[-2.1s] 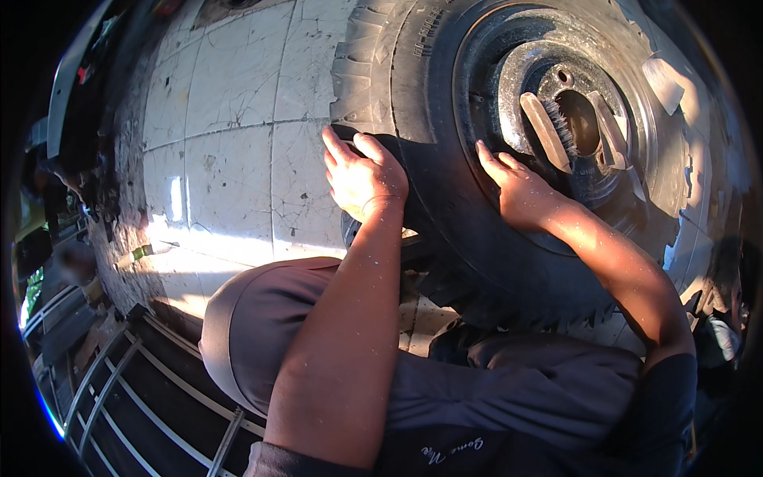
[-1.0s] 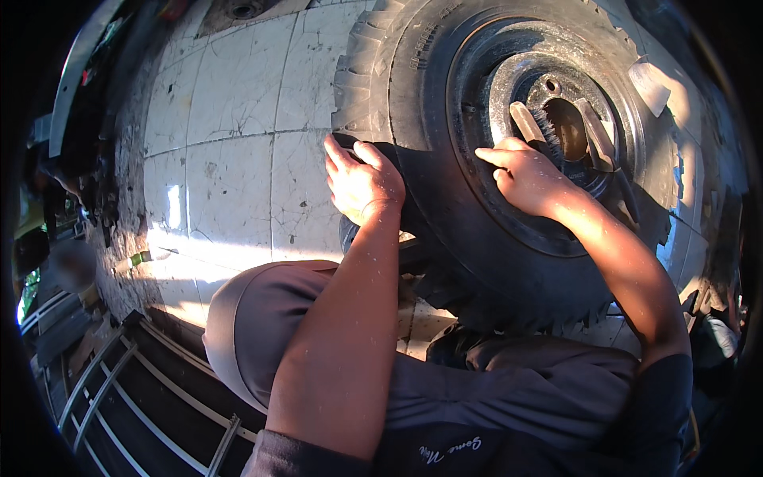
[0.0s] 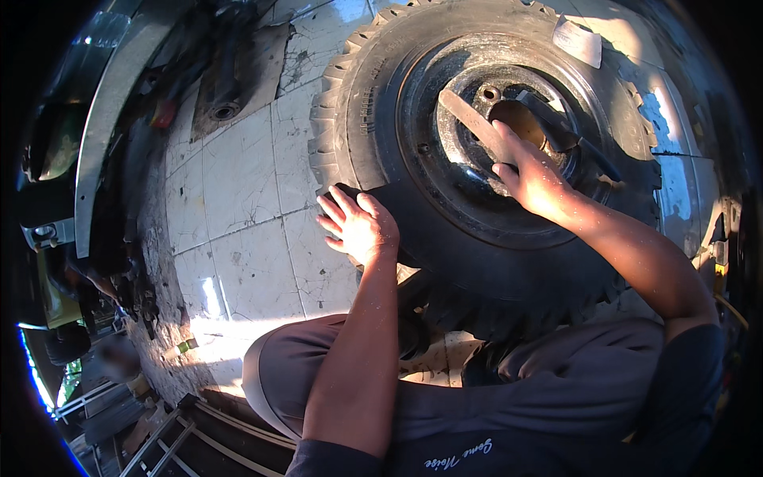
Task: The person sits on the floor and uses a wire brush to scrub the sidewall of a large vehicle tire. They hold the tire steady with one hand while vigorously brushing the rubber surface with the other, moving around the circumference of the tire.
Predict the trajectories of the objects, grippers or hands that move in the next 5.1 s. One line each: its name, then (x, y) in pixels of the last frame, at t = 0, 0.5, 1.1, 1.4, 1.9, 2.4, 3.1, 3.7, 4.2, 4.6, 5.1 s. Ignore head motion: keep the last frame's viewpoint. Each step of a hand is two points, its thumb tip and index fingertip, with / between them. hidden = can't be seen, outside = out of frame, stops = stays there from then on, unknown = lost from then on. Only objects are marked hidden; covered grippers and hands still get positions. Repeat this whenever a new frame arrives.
scraper knife with blue-gray handle: (575, 138) (568, 144) (546, 131) (459, 163) (438, 161) (455, 153) (448, 154) (447, 160) (445, 131) stops
right hand: (500, 166)/(499, 119) (567, 133)/(547, 100) (540, 132)/(521, 97) (452, 162)/(444, 140) (429, 148)/(432, 136) (440, 139)/(444, 129) (433, 138)/(432, 139) (430, 145)/(434, 137) (431, 112)/(438, 102) (431, 115)/(432, 109) (434, 111)/(431, 109)

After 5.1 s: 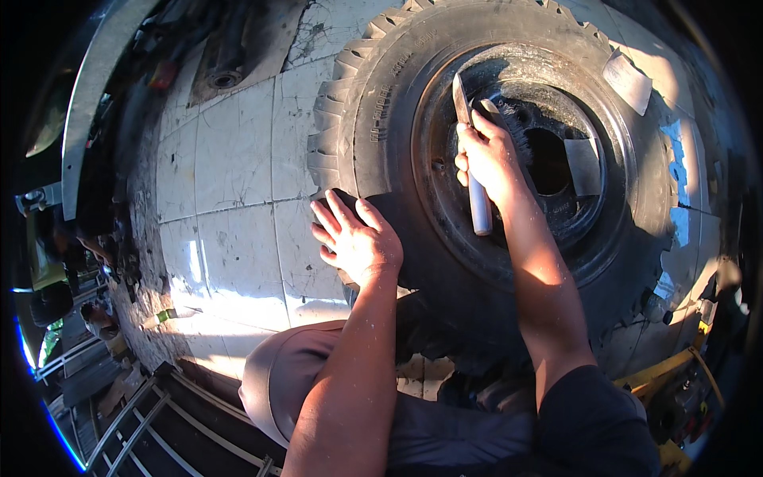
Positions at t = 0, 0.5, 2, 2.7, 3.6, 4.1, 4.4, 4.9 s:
scraper knife with blue-gray handle: (470, 151) (470, 156) (492, 127) (483, 145) (482, 139) (488, 140) (487, 146) (485, 135)
left hand: (361, 203)/(325, 195) (360, 204)/(325, 195) (376, 201)/(337, 191) (373, 203)/(334, 192) (369, 203)/(334, 193) (344, 232)/(328, 232) stops
right hand: (457, 125)/(454, 121) (455, 131)/(452, 129) (478, 117)/(477, 99) (469, 132)/(462, 102) (469, 131)/(464, 103) (475, 132)/(467, 108) (476, 136)/(465, 110) (476, 129)/(465, 100)

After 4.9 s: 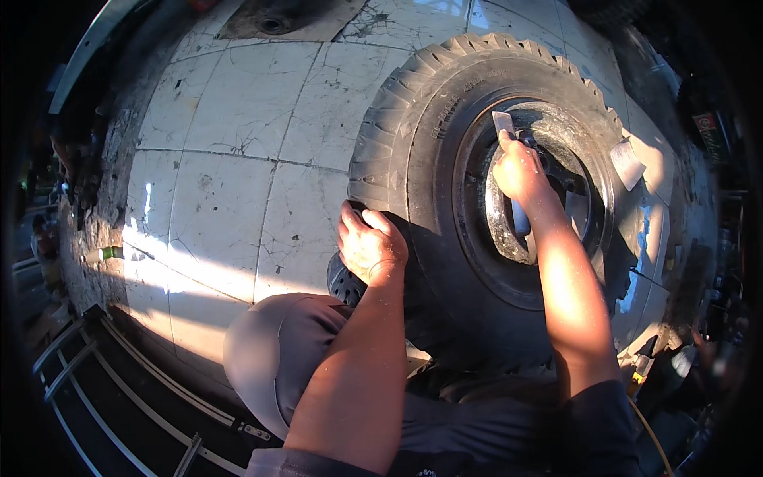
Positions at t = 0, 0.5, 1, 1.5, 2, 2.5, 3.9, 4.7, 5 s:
scraper knife with blue-gray handle: (511, 167) (525, 164) (527, 157) (543, 154) (542, 155) (532, 158) (530, 165) (542, 188) (531, 180)
right hand: (508, 160)/(504, 133) (518, 145)/(518, 157) (517, 135)/(519, 143) (532, 136)/(532, 115) (528, 143)/(529, 133) (519, 135)/(520, 141) (519, 160)/(506, 147) (536, 193)/(517, 172) (527, 183)/(507, 165)

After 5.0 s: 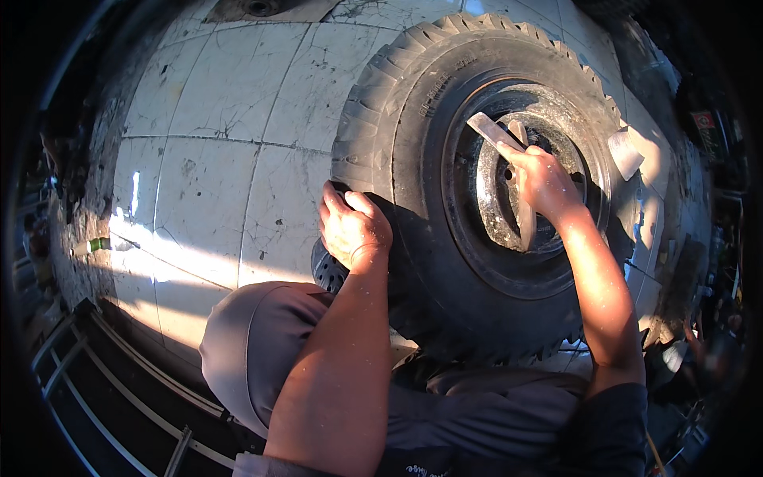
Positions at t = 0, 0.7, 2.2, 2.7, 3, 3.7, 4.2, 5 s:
scraper knife with blue-gray handle: (526, 163) (526, 159) (548, 168) (526, 175) (530, 194) (466, 163) (482, 142) (490, 133)
right hand: (522, 166)/(501, 147) (520, 162)/(501, 144) (551, 177)/(535, 173) (506, 172)/(508, 176) (529, 199)/(525, 197) (468, 152)/(468, 138) (488, 129)/(484, 120) (499, 117)/(495, 115)

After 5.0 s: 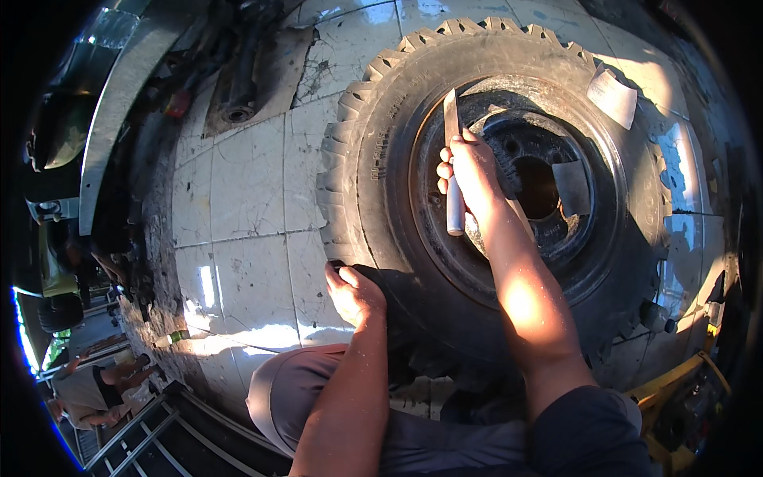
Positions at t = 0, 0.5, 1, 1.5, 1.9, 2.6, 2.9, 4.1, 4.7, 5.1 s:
scraper knife with blue-gray handle: (453, 160) (450, 158) (452, 162) (453, 160) (444, 167) (447, 137) (450, 138) (501, 105) (601, 193) (620, 282)
left hand: (343, 268)/(327, 265) (342, 269)/(327, 265) (343, 269)/(328, 267) (342, 268)/(326, 264) (345, 266)/(329, 263) (341, 269)/(326, 266) (339, 270)/(324, 267) (342, 269)/(327, 266) (351, 252)/(338, 251) (527, 319)/(534, 282)
right hand: (455, 139)/(450, 140) (443, 151)/(445, 136) (452, 141)/(447, 143) (458, 139)/(456, 142) (439, 148)/(438, 156) (445, 122)/(447, 114) (452, 113)/(449, 121) (505, 92)/(505, 89) (594, 203)/(596, 183) (617, 297)/(619, 278)

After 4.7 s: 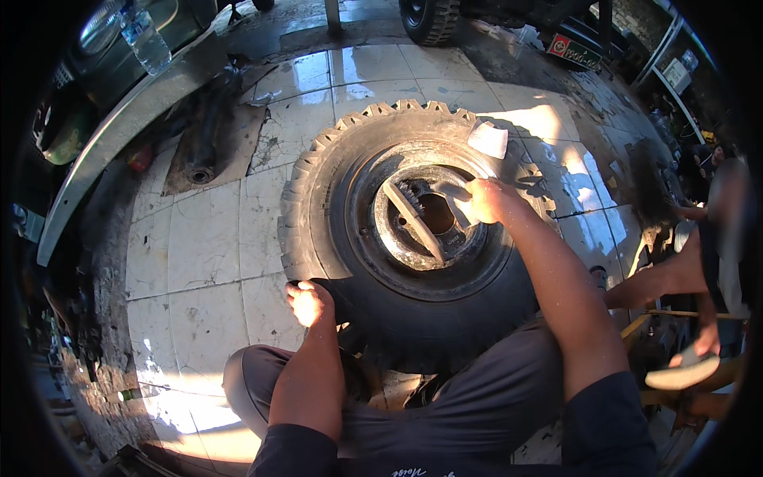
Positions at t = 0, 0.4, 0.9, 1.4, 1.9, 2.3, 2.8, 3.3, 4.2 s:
scraper knife with blue-gray handle: (479, 199) (508, 247) (534, 244) (518, 242) (512, 240) (513, 250) (471, 269) (479, 262) (461, 280)
left hand: (301, 283)/(290, 287) (451, 306)/(449, 277) (453, 375)/(481, 340) (443, 365)/(474, 342) (443, 367)/(471, 342) (418, 291)/(409, 260) (362, 264)/(334, 246) (361, 266)/(336, 245) (339, 241)/(312, 222)
right hand: (474, 206)/(476, 195) (508, 256)/(508, 247) (531, 256)/(527, 234) (516, 249)/(513, 231) (508, 244)/(505, 242) (515, 256)/(501, 237) (470, 272)/(454, 261) (478, 265)/(465, 258) (463, 289)/(449, 267)

